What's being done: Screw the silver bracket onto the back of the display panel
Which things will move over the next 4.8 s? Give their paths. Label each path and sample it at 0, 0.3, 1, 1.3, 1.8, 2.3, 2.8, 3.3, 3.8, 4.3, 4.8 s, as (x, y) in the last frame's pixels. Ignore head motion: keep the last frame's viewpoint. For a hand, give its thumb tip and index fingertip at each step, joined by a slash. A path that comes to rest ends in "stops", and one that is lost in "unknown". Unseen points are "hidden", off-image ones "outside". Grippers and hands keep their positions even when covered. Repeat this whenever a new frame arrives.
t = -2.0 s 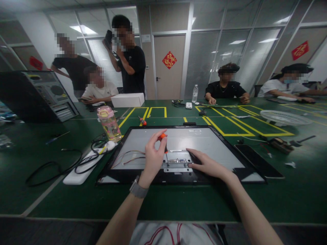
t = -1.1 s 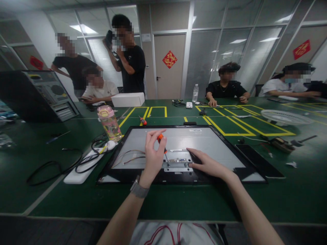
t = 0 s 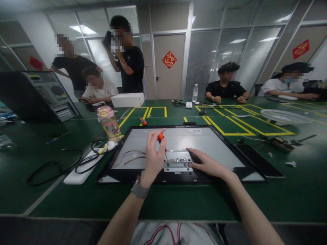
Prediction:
orange and black screwdriver: (164, 148) (165, 148) (166, 148) (166, 148) (166, 148) (166, 148) (161, 145) (128, 152) hidden hidden hidden
left hand: (164, 138)/(166, 130) (170, 141)/(169, 132) (168, 140)/(169, 132) (166, 139)/(169, 132) (167, 139)/(168, 131) (164, 139)/(167, 131) (159, 136)/(157, 130) (135, 149)/(130, 152) (164, 164)/(166, 146) (164, 167)/(168, 152) (165, 164)/(167, 151)

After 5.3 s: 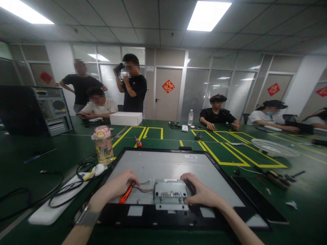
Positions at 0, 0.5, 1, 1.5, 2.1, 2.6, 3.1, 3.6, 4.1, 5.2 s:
orange and black screwdriver: (130, 189) (138, 164) (159, 175) (160, 178) (164, 179) (174, 177) (181, 179) (183, 180) (185, 181) (181, 179)
left hand: (130, 182)/(139, 185) (143, 167)/(145, 165) (160, 172)/(155, 154) (161, 176)/(157, 160) (165, 177)/(159, 161) (175, 177)/(168, 159) (182, 180)/(178, 161) (183, 177)/(185, 164) (189, 171)/(194, 164) (180, 167)/(187, 162)

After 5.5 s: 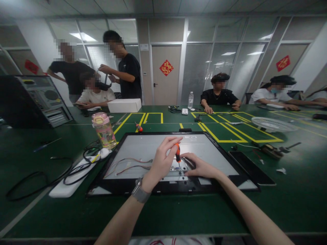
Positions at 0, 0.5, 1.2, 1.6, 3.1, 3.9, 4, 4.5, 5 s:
orange and black screwdriver: (178, 157) (176, 158) (174, 157) (174, 157) (158, 154) (143, 145) (141, 146) (129, 158) (129, 158)
silver metal bracket: (174, 169) (174, 169) (174, 169) (174, 169) (174, 169) (174, 169) (174, 169) (174, 169) (170, 163)
left hand: (178, 146)/(185, 140) (178, 146)/(182, 143) (177, 147)/(178, 143) (178, 150)/(176, 147) (162, 148)/(156, 139) (148, 143)/(149, 134) (149, 145)/(152, 138) (159, 168)/(158, 151) (162, 166)/(165, 152)
right hand: (185, 175)/(179, 157) (185, 175)/(179, 157) (185, 175)/(179, 157) (185, 175)/(179, 157) (185, 174)/(179, 157) (185, 175)/(179, 157) (185, 174)/(179, 157) (185, 174)/(179, 157) (183, 167)/(179, 152)

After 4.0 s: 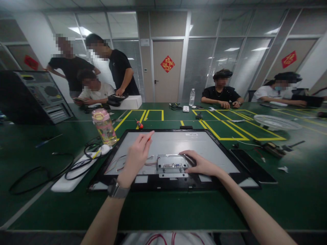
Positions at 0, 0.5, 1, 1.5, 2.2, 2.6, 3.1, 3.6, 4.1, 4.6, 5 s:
orange and black screwdriver: (142, 143) (131, 154) (131, 154) (131, 154) (131, 154) (131, 154) (131, 154) (131, 154) (131, 154) (131, 154) (133, 151)
silver metal bracket: (172, 166) (172, 166) (172, 160) (172, 157) (173, 166) stops
left hand: (150, 142)/(153, 135) (160, 165)/(159, 148) (163, 163)/(166, 150) (161, 161)/(164, 147) (160, 171)/(165, 156) (161, 171)/(168, 158) (163, 170)/(166, 175) (160, 171)/(163, 175) (180, 171)/(182, 173) (181, 173)/(182, 174) (134, 150)/(131, 154)
right hand: (186, 172)/(180, 154) (186, 171)/(180, 154) (184, 164)/(180, 150) (183, 161)/(179, 147) (187, 170)/(182, 155) (186, 170)/(181, 156) (186, 172)/(180, 156) (186, 172)/(180, 156) (190, 171)/(183, 155) (189, 172)/(183, 155) (188, 167)/(183, 154)

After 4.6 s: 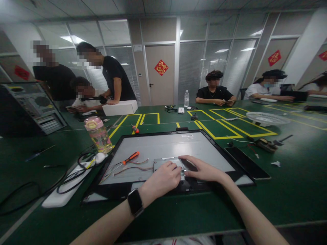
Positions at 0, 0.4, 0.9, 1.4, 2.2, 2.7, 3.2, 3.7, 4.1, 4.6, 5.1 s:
orange and black screwdriver: (126, 161) (128, 158) (174, 153) (199, 147) (195, 152) (194, 153) (194, 153) (192, 152) (189, 154) (185, 157) (203, 148)
left hand: (178, 176)/(179, 177) (130, 156)/(126, 160) (176, 156)/(175, 156) (178, 173)/(180, 177) (177, 173)/(176, 176) (180, 179)/(179, 180) (181, 180)/(180, 179) (164, 163)/(167, 161) (159, 160)/(162, 162) (159, 159)/(162, 162) (177, 173)/(178, 176)
right hand: (185, 174)/(179, 158) (184, 169)/(179, 157) (176, 154)/(175, 143) (207, 140)/(211, 137) (198, 144)/(203, 140) (198, 145)/(203, 140) (198, 145)/(204, 140) (196, 145)/(201, 139) (193, 148)/(197, 140) (187, 156)/(191, 145) (209, 142)/(215, 141)

